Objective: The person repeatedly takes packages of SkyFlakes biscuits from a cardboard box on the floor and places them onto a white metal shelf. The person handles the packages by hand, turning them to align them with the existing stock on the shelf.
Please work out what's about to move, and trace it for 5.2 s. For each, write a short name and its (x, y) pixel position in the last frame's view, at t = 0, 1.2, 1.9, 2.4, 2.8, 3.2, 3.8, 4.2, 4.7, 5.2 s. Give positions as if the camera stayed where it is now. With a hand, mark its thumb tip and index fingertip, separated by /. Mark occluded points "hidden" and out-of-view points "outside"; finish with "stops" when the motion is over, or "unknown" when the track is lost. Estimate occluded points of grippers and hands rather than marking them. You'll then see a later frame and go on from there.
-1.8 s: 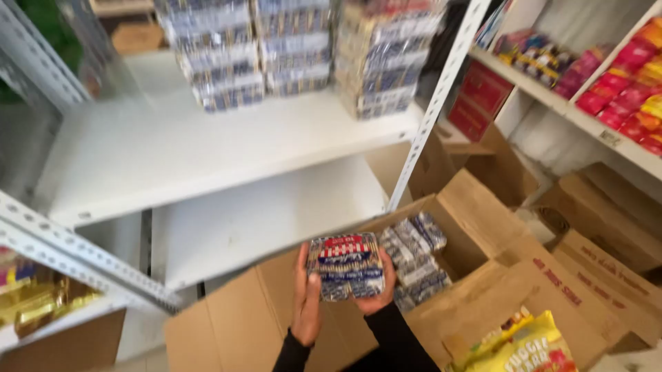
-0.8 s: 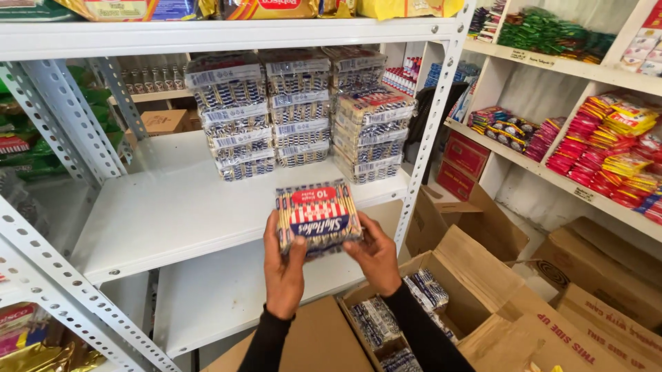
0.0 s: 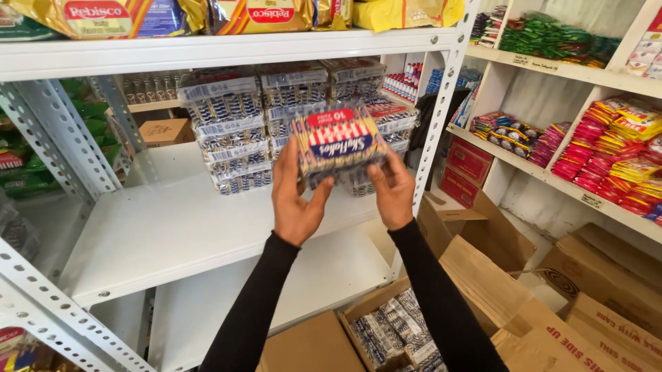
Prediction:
SkyFlakes biscuit package: (337, 143) (383, 92) (384, 101) (379, 103) (378, 104) (379, 102) (381, 102) hidden hidden hidden
left hand: (330, 180)/(293, 135) (379, 113)/(364, 86) (384, 108)/(359, 86) (365, 145)/(345, 119) (359, 141)/(343, 118) (361, 126)/(343, 102) (363, 117)/(346, 89) (365, 260)/(357, 234) outside/(350, 367) outside/(347, 368)
right hand: (369, 167)/(377, 139) (393, 135)/(424, 123) (402, 122)/(423, 111) (407, 119)/(419, 107) (405, 120)/(414, 107) (409, 118)/(415, 103) (416, 116)/(414, 109) (391, 204)/(412, 175) (426, 357)/(428, 341) outside/(388, 371)

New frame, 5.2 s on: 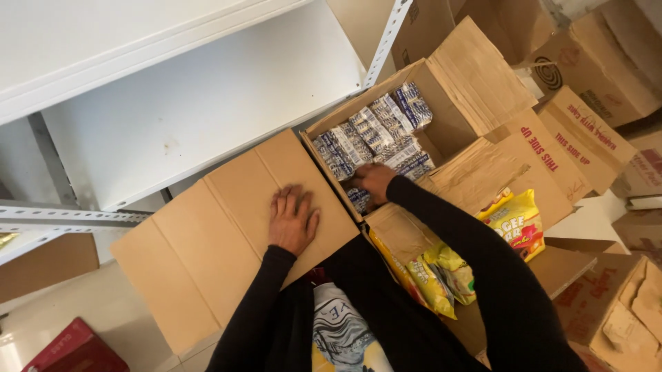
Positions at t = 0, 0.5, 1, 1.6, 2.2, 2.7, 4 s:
SkyFlakes biscuit package: (360, 196) (354, 197) (357, 193) (381, 160) (294, 213) (271, 211) (290, 223)
left hand: (317, 212)/(309, 194) (315, 214)/(308, 196) (312, 215)/(305, 196) (309, 216)/(302, 195) (286, 211)/(277, 186) (276, 206)/(257, 189) (282, 233)/(283, 213)
right hand: (371, 209)/(352, 184) (361, 208)/(342, 183) (368, 202)/(347, 185) (397, 165)/(393, 132) (309, 212)/(308, 176) (305, 194)/(294, 181) (317, 175)/(278, 181)

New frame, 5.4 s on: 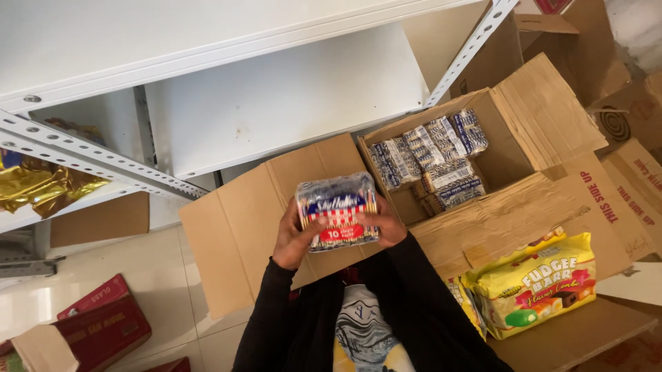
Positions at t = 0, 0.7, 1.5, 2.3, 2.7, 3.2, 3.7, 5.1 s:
SkyFlakes biscuit package: (337, 212) (335, 207) (334, 197) (323, 191) (334, 153) outside outside outside
left hand: (321, 216)/(315, 189) (307, 208)/(311, 193) (315, 234)/(293, 185) (293, 207)/(288, 184) (323, 203)/(276, 145) (327, 82)/(276, 2) outside outside
right hand: (360, 213)/(346, 191) (366, 194)/(349, 186) (372, 209)/(358, 181) (362, 212)/(356, 173) (369, 183)/(375, 133) (388, 62)/outside outside outside

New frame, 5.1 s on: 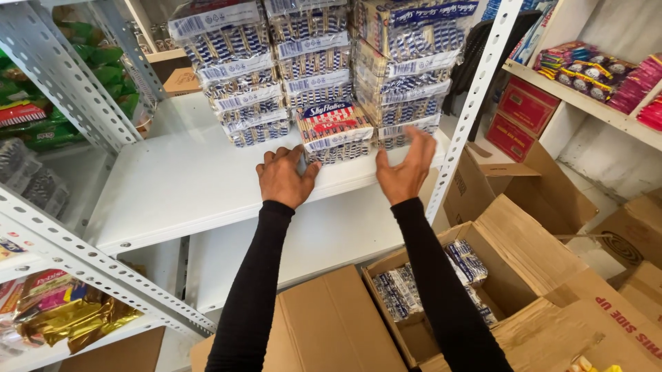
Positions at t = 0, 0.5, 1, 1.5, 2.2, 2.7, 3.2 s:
left hand: (317, 167)/(300, 149) (317, 168)/(300, 149) (318, 168)/(295, 141) (316, 166)/(304, 134) (310, 165)/(301, 136) (313, 169)/(299, 135) (313, 170)/(289, 133)
right hand: (382, 152)/(399, 131) (380, 142)/(452, 97) (372, 144)/(448, 93) (373, 140)/(445, 94) (372, 141)/(443, 94) (369, 141)/(441, 96) (368, 145)/(439, 100)

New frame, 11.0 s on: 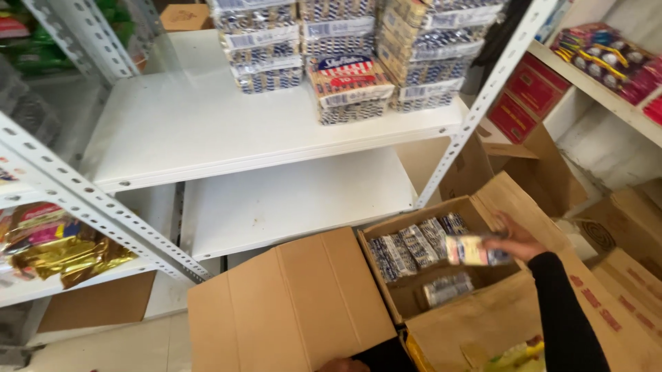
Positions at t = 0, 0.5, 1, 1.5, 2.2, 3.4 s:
SkyFlakes biscuit package: (477, 250) (362, 273) (334, 293) (336, 288) (342, 283) (351, 282)
right hand: (483, 247)/(489, 216) (401, 263)/(371, 260) (372, 281)/(359, 278) (369, 284)/(354, 275) (365, 281)/(361, 276) (361, 297)/(370, 262)

